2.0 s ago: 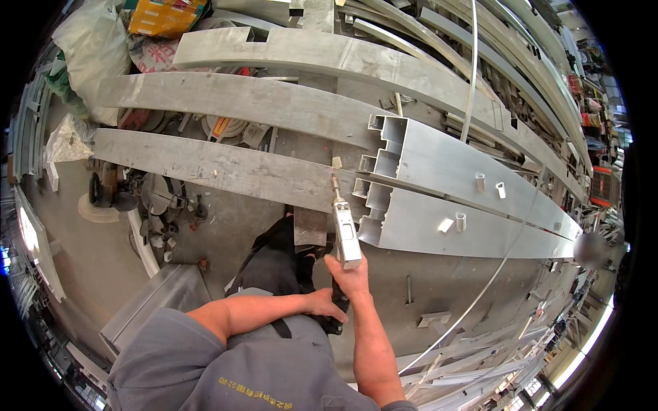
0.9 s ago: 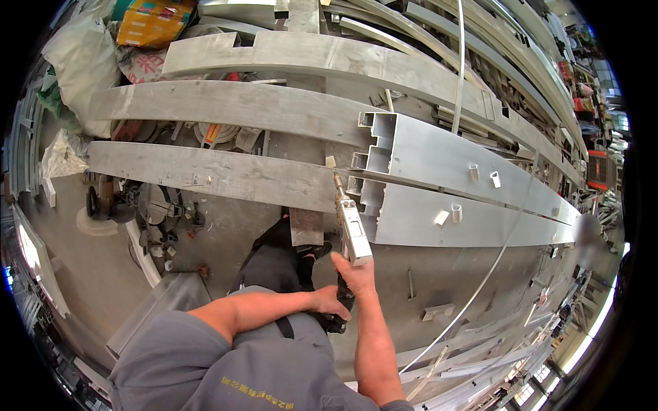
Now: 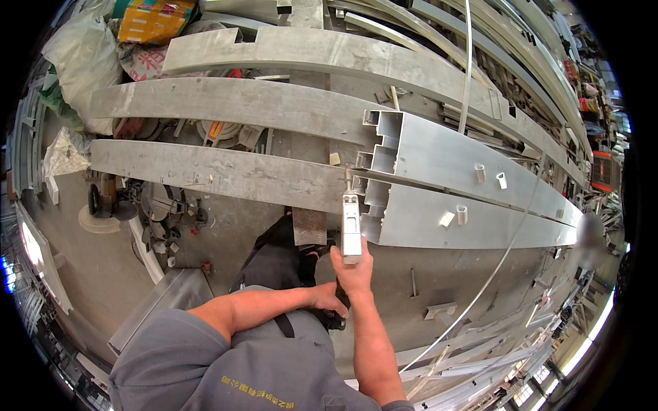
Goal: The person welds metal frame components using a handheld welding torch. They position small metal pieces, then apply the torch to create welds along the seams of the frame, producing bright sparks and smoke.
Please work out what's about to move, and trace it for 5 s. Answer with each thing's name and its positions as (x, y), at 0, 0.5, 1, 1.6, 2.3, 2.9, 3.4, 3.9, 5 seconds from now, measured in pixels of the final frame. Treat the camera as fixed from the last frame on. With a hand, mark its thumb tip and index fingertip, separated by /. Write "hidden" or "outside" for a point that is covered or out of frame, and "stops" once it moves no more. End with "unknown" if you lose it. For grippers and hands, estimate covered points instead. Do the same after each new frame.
silver handheld welding torch with black cable: (352, 226) (325, 222) (341, 234) (344, 235) (348, 254) (356, 254) (347, 266) (354, 260) (347, 258)
left hand: (346, 314)/(348, 303) (336, 312)/(345, 302) (340, 317)/(342, 305) (341, 316)/(339, 307) (355, 327)/(352, 318) (354, 324)/(351, 318) (351, 335)/(346, 329) (351, 330)/(345, 321) (343, 330)/(340, 323)
right hand: (332, 249)/(349, 237) (313, 247)/(334, 229) (323, 252)/(339, 242) (325, 254)/(340, 247) (331, 283)/(337, 270) (341, 273)/(346, 263) (333, 292)/(337, 284) (335, 283)/(343, 276) (325, 281)/(339, 270)

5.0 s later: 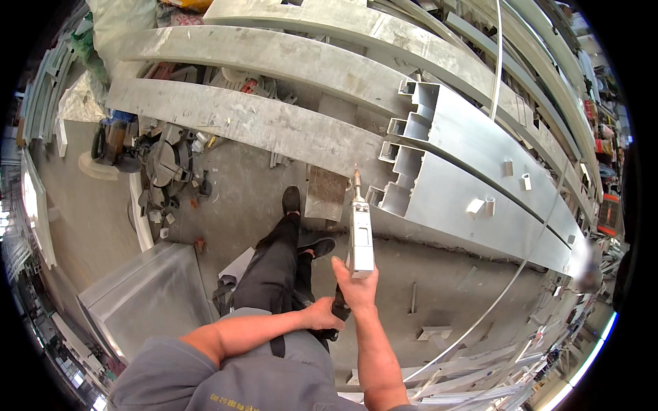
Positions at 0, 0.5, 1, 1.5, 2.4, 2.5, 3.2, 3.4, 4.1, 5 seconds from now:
silver handheld welding torch with black cable: (361, 238) (379, 187) (379, 190) (381, 193) (379, 199) (379, 198) (366, 211) (367, 205) (369, 210) (366, 201)
left hand: (342, 326)/(339, 317) (339, 288)/(335, 277) (335, 287)/(331, 275) (336, 287)/(332, 275) (335, 291)/(331, 279) (335, 290)/(330, 279) (326, 302)/(326, 290) (327, 297)/(324, 286) (324, 299)/(324, 288) (329, 295)/(324, 284)
right hand: (334, 259)/(351, 248) (348, 199)/(357, 200) (345, 201)/(352, 205) (345, 203)/(353, 204) (345, 210)/(358, 203) (345, 210)/(358, 203) (334, 223)/(347, 216) (334, 218)/(346, 214) (335, 217)/(341, 223) (333, 216)/(347, 207)

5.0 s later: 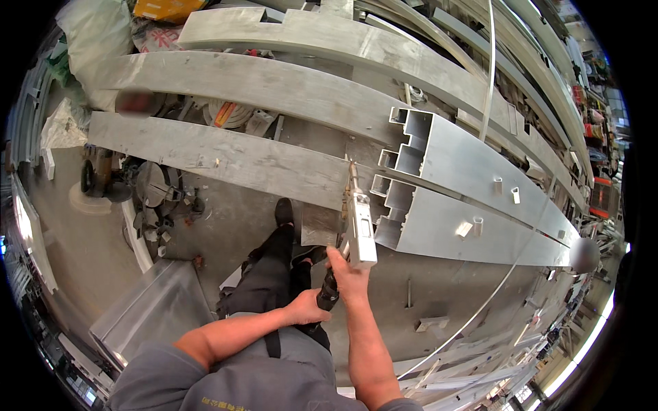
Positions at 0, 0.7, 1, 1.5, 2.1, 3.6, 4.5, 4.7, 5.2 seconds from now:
silver handheld welding torch with black cable: (359, 230) (355, 239) (348, 246) (369, 331) (428, 363) (399, 366) (376, 375) (375, 371) (380, 366)
left hand: (330, 316)/(324, 306) (322, 322)/(321, 311) (325, 327)/(325, 314) (362, 351)/(369, 344) (384, 367)/(390, 356) (333, 364)/(349, 353) (308, 366)/(324, 357) (301, 366)/(312, 353) (308, 362)/(319, 350)
right hand: (329, 251)/(342, 240) (324, 257)/(336, 249) (323, 269)/(337, 263) (358, 360)/(379, 341) (415, 384)/(422, 379) (367, 364)/(391, 355) (347, 366)/(367, 360) (345, 359)/(367, 353) (349, 356)/(370, 349)

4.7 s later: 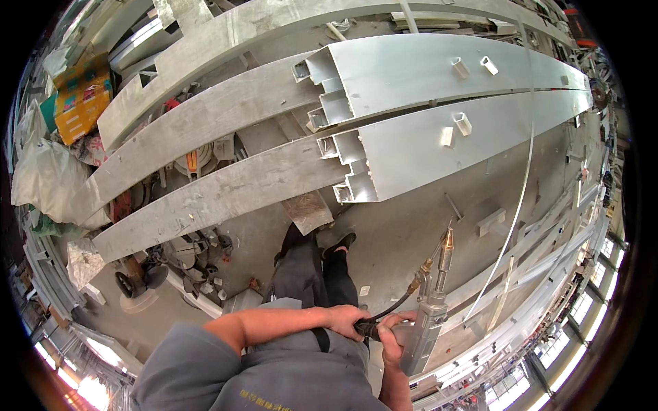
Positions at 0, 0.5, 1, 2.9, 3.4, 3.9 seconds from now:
silver handheld welding torch with black cable: (427, 321) (428, 315) (413, 311) hidden (557, 180) (523, 100)
left hand: (361, 341)/(367, 323) (364, 335)/(372, 318) (382, 320)/(389, 309) (438, 241)/(436, 230) (478, 167)/(474, 157) (438, 18)/(433, 7)
right hand: (381, 328)/(401, 314) (382, 325)/(401, 310) (403, 332)/(419, 320) unknown

